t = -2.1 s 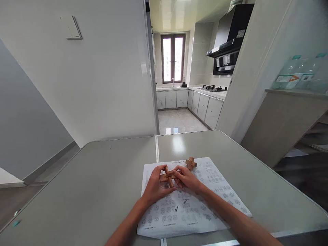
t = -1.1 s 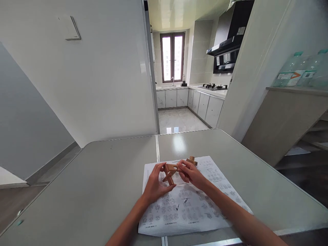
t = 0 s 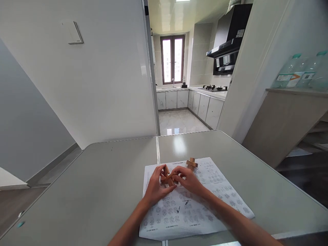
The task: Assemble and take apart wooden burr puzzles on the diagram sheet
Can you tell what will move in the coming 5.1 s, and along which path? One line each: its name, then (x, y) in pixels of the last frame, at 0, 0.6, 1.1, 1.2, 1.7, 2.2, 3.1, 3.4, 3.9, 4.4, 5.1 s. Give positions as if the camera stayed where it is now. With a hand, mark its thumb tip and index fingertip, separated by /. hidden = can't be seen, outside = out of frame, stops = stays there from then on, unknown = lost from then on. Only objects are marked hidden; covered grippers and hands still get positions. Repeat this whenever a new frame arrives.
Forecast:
flat slotted wooden puzzle slat: (168, 174) (165, 176) (167, 172) (167, 172) (169, 168) (168, 170) (167, 172) (168, 172) (167, 171) (165, 170) (162, 169)
flat notched wooden puzzle slat: (171, 176) (172, 177) (179, 176) (180, 175) (180, 167) (172, 174) (171, 178) (169, 177) (168, 177) (172, 180) (164, 173)
flat notched wooden puzzle slat: (164, 180) (169, 180) (173, 180) (173, 180) (173, 180) (173, 180) (173, 180) (173, 180) (171, 184) (171, 185) hidden
left hand: (175, 186)/(168, 166) (173, 181)/(169, 165) (171, 182)/(176, 173) (170, 180)/(175, 172) (164, 174)/(167, 168) (166, 174)/(166, 178) (172, 182)/(166, 184) (170, 180)/(166, 177) (168, 178)/(166, 171) (177, 190)/(179, 179) (165, 174)/(164, 168)
right hand: (173, 175)/(172, 177) (174, 176)/(173, 179) (180, 166)/(181, 175) (180, 167)/(181, 174) (187, 160)/(187, 166) (177, 167)/(179, 171) (176, 172)/(173, 173) (177, 173)/(172, 171) stops

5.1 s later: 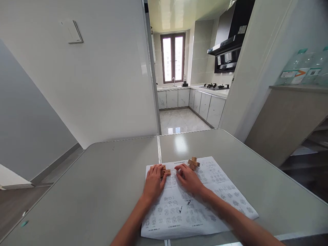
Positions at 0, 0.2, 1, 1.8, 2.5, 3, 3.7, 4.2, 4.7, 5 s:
chunky light wooden burr puzzle: (194, 163) (194, 163) (194, 163) (194, 163) (194, 163) (194, 163) (194, 162) (185, 162) (178, 173) (176, 177)
left hand: (166, 174)/(166, 168) (164, 173)/(163, 167) (175, 183)/(176, 169) (176, 185)/(182, 179) (176, 185)/(183, 179) (176, 185)/(182, 180) (176, 186)/(182, 181) (175, 181)/(178, 176) (173, 177)/(172, 166) (177, 185)/(178, 173)
right hand: (179, 174)/(174, 171) (179, 174)/(174, 171) (179, 174)/(175, 171) (178, 174)/(175, 172) (178, 174)/(175, 171) (180, 170)/(183, 155) (183, 167)/(187, 157) (179, 168)/(179, 163) (184, 171)/(184, 176) (183, 176)/(184, 180)

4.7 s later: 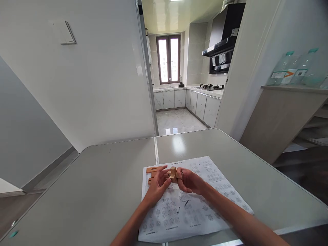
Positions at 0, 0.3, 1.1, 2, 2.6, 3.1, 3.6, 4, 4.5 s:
chunky light wooden burr puzzle: (175, 174) (173, 179) (168, 174) (168, 178) (168, 177) (169, 176) (162, 170) (162, 172) (166, 172)
left hand: (170, 179)/(169, 167) (175, 187)/(175, 174) (172, 180)/(166, 169) (176, 186)/(170, 171) (176, 186)/(171, 170) (175, 184)/(170, 168) (161, 168)/(163, 172) (158, 167)/(162, 174) (163, 170)/(166, 171)
right hand: (181, 172)/(181, 177) (181, 177)/(182, 181) (175, 171)/(172, 173) (170, 186)/(173, 182) (170, 185)/(173, 182) (169, 185)/(167, 175) (169, 182)/(169, 175) (173, 181)/(168, 176) (173, 181)/(168, 177)

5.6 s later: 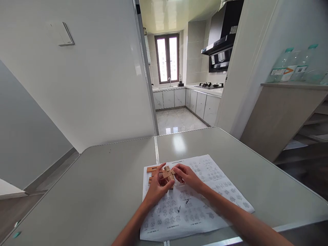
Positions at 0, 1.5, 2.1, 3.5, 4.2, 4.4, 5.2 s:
chunky light wooden burr puzzle: (169, 174) (171, 181) (172, 181) (171, 181) (171, 181) (171, 181) (163, 183)
left hand: (173, 180)/(166, 164) (168, 185)/(171, 172) (170, 184)/(170, 170) (155, 171)/(153, 167) (157, 170)/(151, 169) (157, 169)/(151, 169) (153, 169)/(148, 171)
right hand: (175, 168)/(175, 174) (176, 169)/(179, 179) (174, 171)/(176, 178) (174, 172)/(174, 176) (174, 172)/(174, 176) (174, 172)/(174, 176) (172, 178)/(169, 179)

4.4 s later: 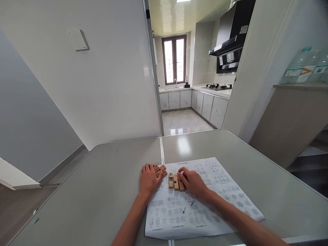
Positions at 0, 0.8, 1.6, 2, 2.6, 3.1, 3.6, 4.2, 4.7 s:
flat slotted wooden puzzle slat: (156, 167) (155, 167) (153, 165) (158, 168) (161, 168) (163, 169) (163, 167) (172, 174) (161, 169)
flat notched wooden puzzle slat: (161, 168) (161, 168) (160, 167) (163, 168) (165, 170) (165, 170) (164, 169) (174, 174) (164, 167)
flat notched wooden puzzle slat: hidden (163, 173) (163, 173) hidden hidden hidden hidden (177, 171) (175, 179)
chunky light wooden burr puzzle: (176, 181) (169, 182) (172, 183) stops
left hand: (162, 169)/(156, 168) (158, 168)/(153, 170) (160, 168)/(154, 168) (162, 169)/(157, 171) (165, 171)/(161, 169) (166, 172)/(161, 173) (165, 171)/(159, 173) (175, 177)/(171, 183) (168, 167)/(169, 173)

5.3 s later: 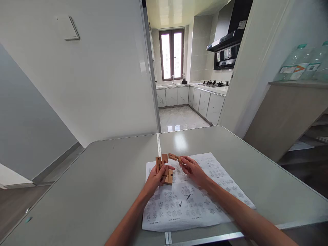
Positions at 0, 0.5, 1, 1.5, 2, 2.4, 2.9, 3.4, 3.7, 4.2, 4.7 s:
flat slotted wooden puzzle slat: (158, 165) (164, 168) (162, 169) (163, 163) (165, 163) (168, 164) (169, 166) (167, 165) (166, 165) (171, 169) (171, 168)
flat notched wooden puzzle slat: (165, 163) (171, 170) (178, 171) (186, 178) hidden hidden hidden hidden hidden hidden (187, 185)
flat notched wooden puzzle slat: (174, 157) (181, 160) (181, 157) (173, 161) (171, 166) (173, 170) (173, 171) (173, 170) (173, 170) (165, 167) (167, 163)
left hand: (166, 163)/(170, 165) (171, 168)/(174, 175) (163, 161)/(170, 167) (163, 162)/(166, 168) (165, 165)/(168, 157) (168, 167)/(171, 159) (166, 165)/(174, 163) (164, 163)/(172, 161) (165, 163)/(173, 162) (170, 165)/(179, 168) (162, 161)/(174, 161)
right hand: (182, 157)/(179, 161) (180, 165)/(174, 165) (181, 160)/(177, 165) (178, 164)/(181, 173) (174, 171)/(181, 178) (174, 173)/(182, 179) (174, 173)/(182, 179) (174, 175)/(178, 181) (174, 175)/(180, 181) (173, 173)/(177, 180) (173, 171)/(169, 177)

